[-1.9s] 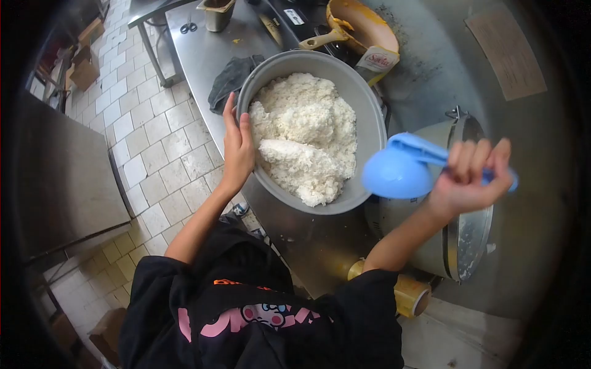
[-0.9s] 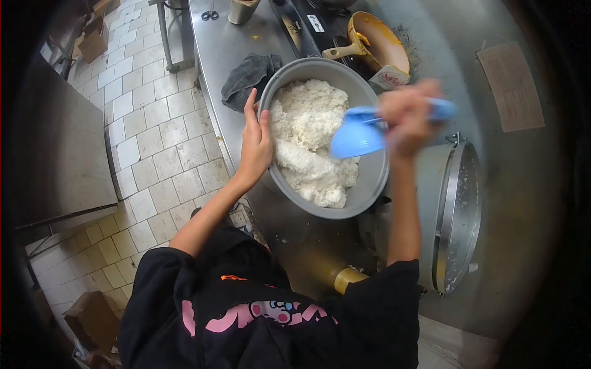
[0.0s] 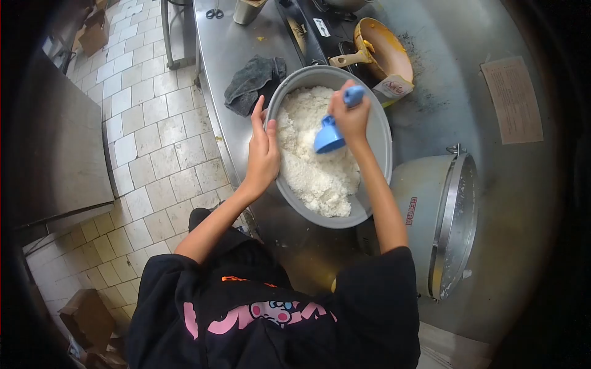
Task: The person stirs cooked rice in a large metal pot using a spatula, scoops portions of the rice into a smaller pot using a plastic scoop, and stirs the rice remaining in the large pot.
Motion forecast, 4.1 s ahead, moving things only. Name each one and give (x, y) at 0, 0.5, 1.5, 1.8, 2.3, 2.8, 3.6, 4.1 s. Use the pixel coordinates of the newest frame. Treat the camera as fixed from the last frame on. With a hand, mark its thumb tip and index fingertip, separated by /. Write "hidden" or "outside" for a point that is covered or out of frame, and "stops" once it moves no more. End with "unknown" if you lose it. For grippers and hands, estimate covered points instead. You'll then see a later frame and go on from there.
blue plastic rice scoop: (333, 127) (356, 110) (382, 178) (447, 218) (457, 234) (445, 230) (439, 209) (438, 210)
left hand: (271, 120)/(261, 98) (272, 120)/(262, 98) (292, 126)/(282, 100) (350, 177)/(369, 164) (408, 251)/(429, 214) (383, 246)/(398, 204) (371, 247)/(380, 206) (383, 242)/(398, 214)
right hand: (331, 88)/(336, 90) (361, 80)/(368, 88) (390, 186)/(396, 176) (437, 242)/(451, 227) (464, 240)/(467, 237) (452, 236)/(454, 235) (439, 215)/(440, 219) (438, 216)/(438, 224)

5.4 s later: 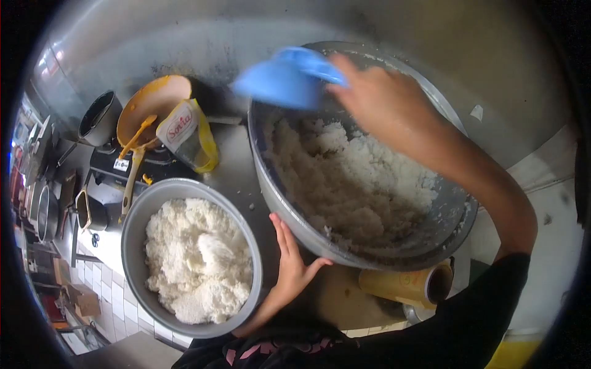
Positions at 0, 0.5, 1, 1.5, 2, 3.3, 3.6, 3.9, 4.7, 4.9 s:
blue plastic rice scoop: (291, 78) (318, 124) (322, 119) (309, 121) (318, 139) (344, 168) (386, 203) (392, 199) (283, 134) (144, 244)
left hand: (333, 261)/(281, 222) (323, 265)/(282, 229) (325, 267)/(286, 229) (325, 253)/(274, 215) (327, 263)/(283, 224) (331, 264)/(285, 223) (330, 264)/(283, 222) (330, 261)/(283, 221) (150, 335)/(137, 327) (153, 328)/(142, 318)
right hand: (336, 92)/(340, 74) (330, 132)/(339, 136) (347, 128)/(354, 127) (332, 124)/(340, 120) (354, 134)/(354, 128) (364, 162)/(355, 153) (404, 206)/(397, 190) (408, 214)/(393, 198) (308, 161)/(331, 150) (170, 235)/(172, 221)

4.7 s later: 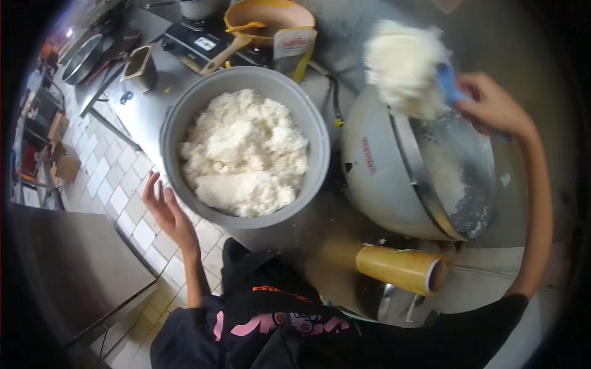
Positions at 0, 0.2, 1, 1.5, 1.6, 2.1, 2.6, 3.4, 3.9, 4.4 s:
blue plastic rice scoop: (446, 85) (264, 87) (234, 83) (248, 155) (250, 165) (489, 137) (446, 145) (446, 151) (457, 135) (426, 136)
right hand: (455, 103)/(460, 108) (314, 90)/(315, 85) (247, 93)/(255, 84) (275, 153)/(277, 151) (275, 175)/(273, 174) (501, 177)/(506, 168) (459, 152)/(462, 148) (457, 161)/(456, 150) (473, 148)/(471, 133) (439, 138)/(438, 130)

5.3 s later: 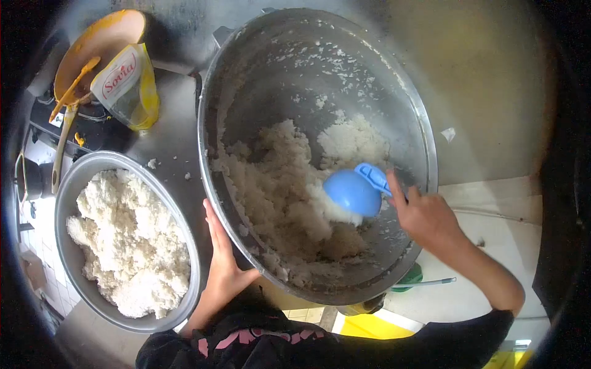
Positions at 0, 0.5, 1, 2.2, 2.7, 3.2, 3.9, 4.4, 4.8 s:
blue plastic rice scoop: (360, 187) (386, 130) (334, 144) (94, 286) (408, 149) (371, 122) (293, 128) (313, 142) (322, 148)
left hand: (264, 269)/(213, 214) (266, 268)/(211, 213) (263, 272)/(218, 218) (274, 278)/(226, 251) (294, 278)/(238, 250) (288, 275)/(241, 242) (275, 267)/(242, 245) (261, 267)/(242, 251) (263, 274)/(235, 246)
right hand: (409, 207)/(396, 175) (411, 141)/(411, 125) (350, 153)/(350, 145) (186, 295)/(114, 272) (432, 160)/(429, 143) (385, 135)/(389, 128) (320, 137)/(313, 113) (350, 141)/(338, 127) (350, 152)/(354, 152)

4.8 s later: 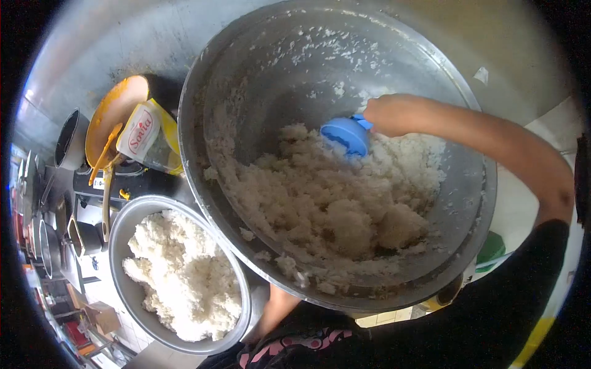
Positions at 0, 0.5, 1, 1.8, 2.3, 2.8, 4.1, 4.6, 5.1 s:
blue plastic rice scoop: (349, 133) (321, 153) (326, 176) (150, 331) (181, 347) (134, 302) (137, 341) (118, 366) (176, 298)
right hand: (379, 126)/(384, 125) (336, 164)/(342, 165) (345, 192)/(358, 192) (208, 333)/(158, 318) (210, 357)/(183, 343) (153, 314)/(127, 292) (131, 342)/(116, 330) unknown

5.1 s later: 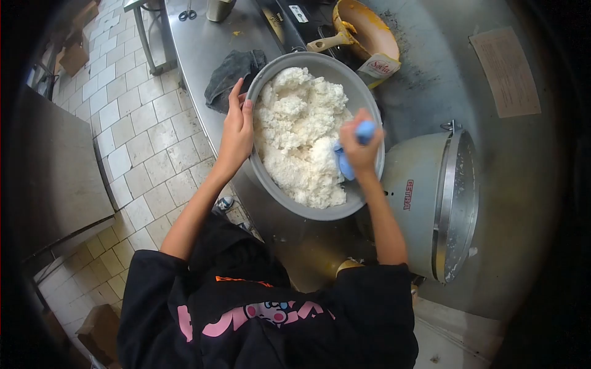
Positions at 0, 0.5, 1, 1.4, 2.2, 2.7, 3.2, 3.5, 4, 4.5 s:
blue plastic rice scoop: (351, 152) (419, 138) (341, 149) (347, 147) (348, 119) (328, 142) (376, 123) (355, 135) (363, 105) (332, 104)
right hand: (373, 115)/(374, 123) (465, 108)/(459, 130) (408, 114)/(401, 131) (396, 101)/(392, 122) (389, 53)/(382, 75) (358, 88)/(354, 112) (392, 69)/(393, 92) (354, 88)/(359, 102) (386, 61)/(387, 85) (364, 53)/(364, 76)

